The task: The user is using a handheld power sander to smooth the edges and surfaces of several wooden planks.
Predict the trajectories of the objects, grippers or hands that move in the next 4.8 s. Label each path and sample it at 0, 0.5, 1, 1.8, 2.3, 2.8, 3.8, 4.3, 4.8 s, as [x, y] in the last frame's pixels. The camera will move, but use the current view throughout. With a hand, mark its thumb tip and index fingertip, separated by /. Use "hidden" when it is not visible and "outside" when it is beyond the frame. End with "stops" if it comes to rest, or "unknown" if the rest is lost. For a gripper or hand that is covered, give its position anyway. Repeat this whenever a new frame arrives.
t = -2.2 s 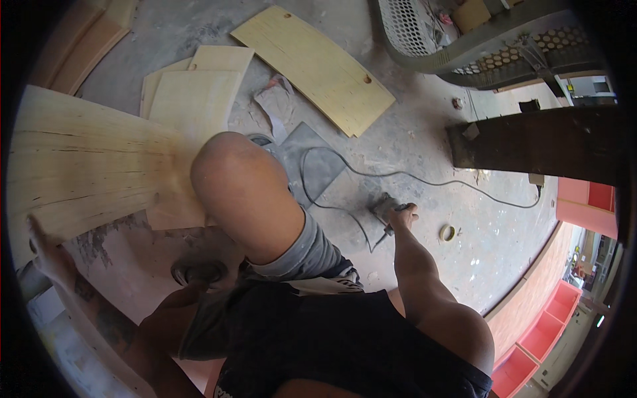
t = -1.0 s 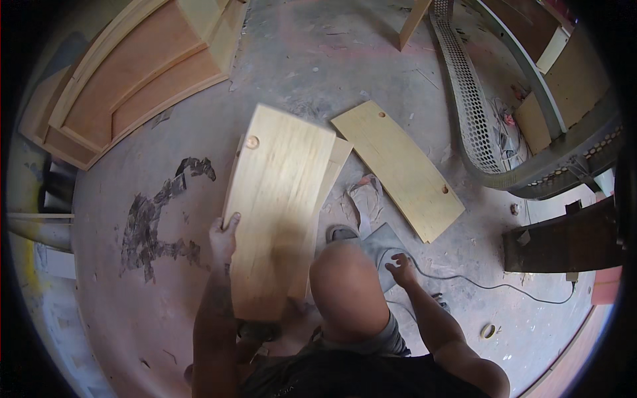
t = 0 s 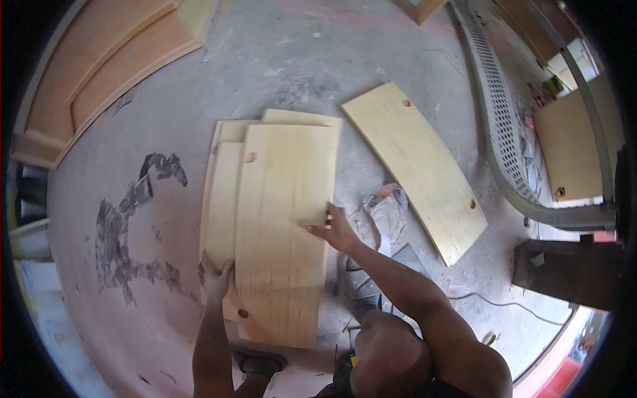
light plywood panel with two hinge holes: [284, 231] [302, 221] outside stops
light plywood panel with two hinge holes: [418, 169] [418, 169] [427, 161] outside [96, 358] [143, 395] outside outside outside
left hand: [233, 262]/[204, 249] [272, 274]/[235, 254] [270, 271]/[236, 249] outside/[234, 318] outside outside unknown
right hand: [309, 228]/[326, 205] [418, 235]/[442, 207] [449, 243]/[458, 215] [510, 297]/[536, 279] unknown

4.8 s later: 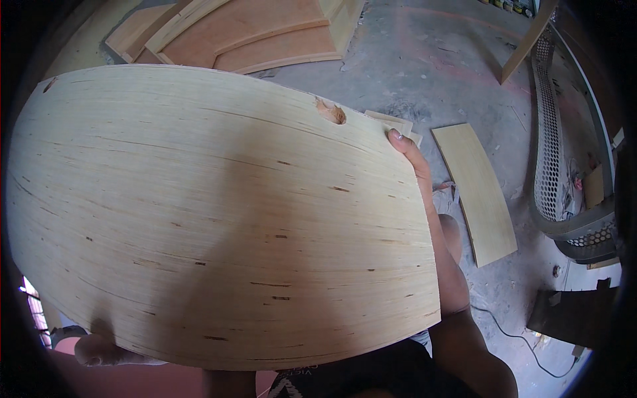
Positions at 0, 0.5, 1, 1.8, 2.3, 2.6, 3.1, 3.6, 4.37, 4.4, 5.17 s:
light plywood panel with two hinge holes: [227, 214] [211, 171] [214, 208] [218, 181] [220, 187] [203, 177] [201, 170] [208, 156] [167, 140] [162, 135] [149, 107]
left hand: [120, 295]/[118, 247] [115, 270]/[110, 228] [171, 229]/[172, 198] [156, 231]/[169, 204] [156, 226]/[169, 211] [145, 235]/[154, 219] [130, 244]/[133, 222] [128, 245]/[134, 221] [155, 223]/[159, 208] [157, 222]/[161, 205] [181, 227]/[192, 210]
right hand: [398, 128]/[365, 131] [401, 136]/[373, 121] [348, 203]/[368, 179] [356, 170]/[358, 156] [349, 169]/[354, 167] [347, 167]/[349, 166] [360, 156]/[360, 155] [362, 155]/[365, 154] [371, 154]/[375, 161] [370, 153]/[374, 161] [352, 156]/[362, 162]

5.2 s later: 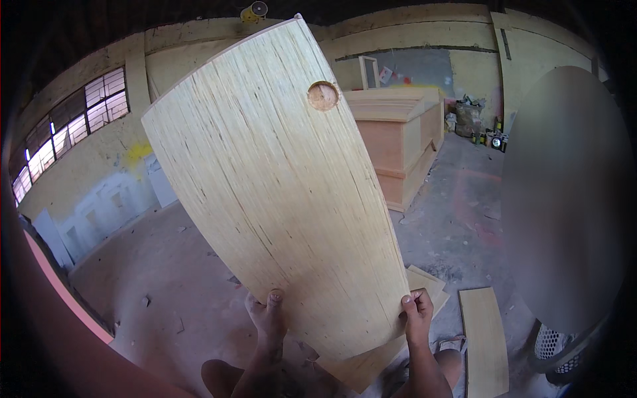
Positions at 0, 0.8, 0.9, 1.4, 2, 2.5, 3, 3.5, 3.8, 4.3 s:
light plywood panel with two hinge holes: [284, 194] [243, 253] [245, 256] [298, 241] [381, 280] [382, 290] [379, 290] [360, 296] [331, 293] [326, 273]
left hand: [272, 294]/[275, 286] [257, 277]/[274, 261] [257, 279]/[274, 264] [295, 295]/[296, 295] [317, 311]/[291, 290] [314, 318]/[295, 299] [312, 321]/[295, 308] [317, 324]/[306, 305] [305, 319]/[303, 314] [309, 330]/[297, 307]
right hand: [406, 296]/[409, 303] [384, 318]/[400, 315] [384, 318]/[400, 315] [379, 313]/[382, 311] [485, 250]/[478, 252] [485, 259]/[480, 273] [489, 253]/[477, 271] [484, 287]/[480, 290] [445, 308]/[452, 295] [360, 313]/[365, 299]

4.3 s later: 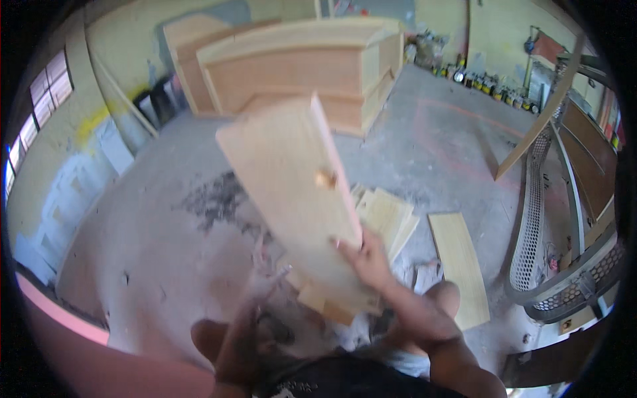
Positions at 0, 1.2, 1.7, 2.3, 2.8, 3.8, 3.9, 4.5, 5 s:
light plywood panel with two hinge holes: [299, 199] [342, 247] [349, 259] [337, 254] [344, 261] [342, 251] stops
grey and orange corded palm sander: hidden hidden hidden hidden hidden [420, 391] [424, 388] [477, 289] [456, 214]
worn dusty sandpaper sheet: hidden hidden hidden hidden hidden hidden hidden [477, 289] [458, 212]
left hand: [287, 267]/[270, 244] [297, 347]/[311, 341] [296, 348]/[321, 352] [307, 372]/[318, 363] [280, 305]/[277, 290] [274, 307]/[274, 296] [280, 302]/[281, 291] [388, 284]/[395, 261] [437, 235]/[416, 239]
right hand: [339, 241]/[342, 225] [332, 255]/[329, 242] [323, 258]/[322, 250] [338, 238]/[336, 229] [337, 223]/[341, 217] outside/[433, 386] [424, 391]/[440, 381] [496, 272]/[484, 264] [461, 176]/[451, 171]

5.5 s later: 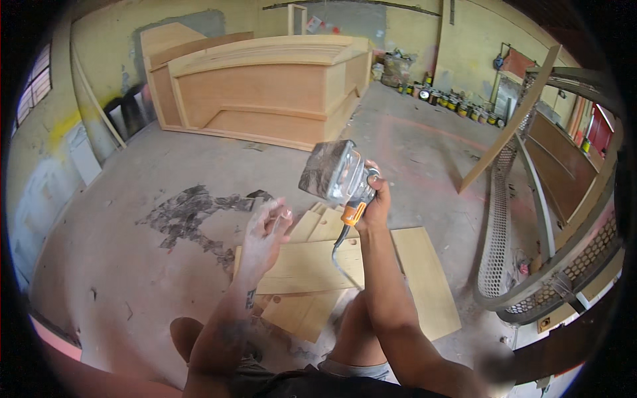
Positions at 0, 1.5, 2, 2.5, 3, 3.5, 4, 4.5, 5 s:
grey and orange corded palm sander: [343, 177] [305, 214] [285, 244] [276, 257] [277, 246] [295, 212] [297, 216] [318, 214] [359, 210]
worn dusty sandpaper sheet: [318, 169] [277, 215] [265, 256] [251, 259] [249, 247] [251, 194] [260, 221] [245, 320] hidden
left hand: [289, 212]/[287, 204] [266, 226]/[260, 210] [257, 257]/[249, 239] [246, 264]/[237, 249] [245, 246]/[240, 234] [264, 199]/[255, 196] [257, 218]/[257, 219] [231, 320]/[229, 319] [243, 305]/[246, 304]
right hand: [374, 179]/[362, 161] [326, 213]/[332, 197] [297, 241]/[296, 220] [282, 246]/[281, 228] [288, 237]/[292, 218] [309, 217]/[320, 196] [308, 223]/[322, 203] [332, 217]/[340, 200] [381, 203]/[386, 191]

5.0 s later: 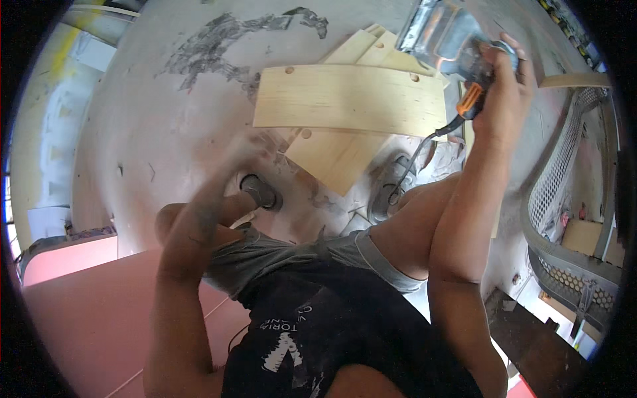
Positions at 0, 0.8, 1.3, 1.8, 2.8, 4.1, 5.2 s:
grey and orange corded palm sander: [453, 42] [515, 115] [474, 75] [412, 59] [326, 65] [346, 148] [322, 234]
fresh dark sandpaper sheet: [356, 225] [363, 236] [344, 183] [309, 95] outside [255, 118] [321, 175]
left hand: [264, 148]/[269, 146] [354, 230]/[353, 228] [311, 156]/[308, 155] [272, 97]/[267, 94] outside [318, 199]/[277, 115] [308, 229]/[317, 207]
right hand: [494, 48]/[499, 35] [548, 128]/[546, 113] [473, 87]/[497, 71] [427, 62]/[443, 46] [378, 65]/outside [383, 141]/[341, 135] [353, 200]/[354, 179]

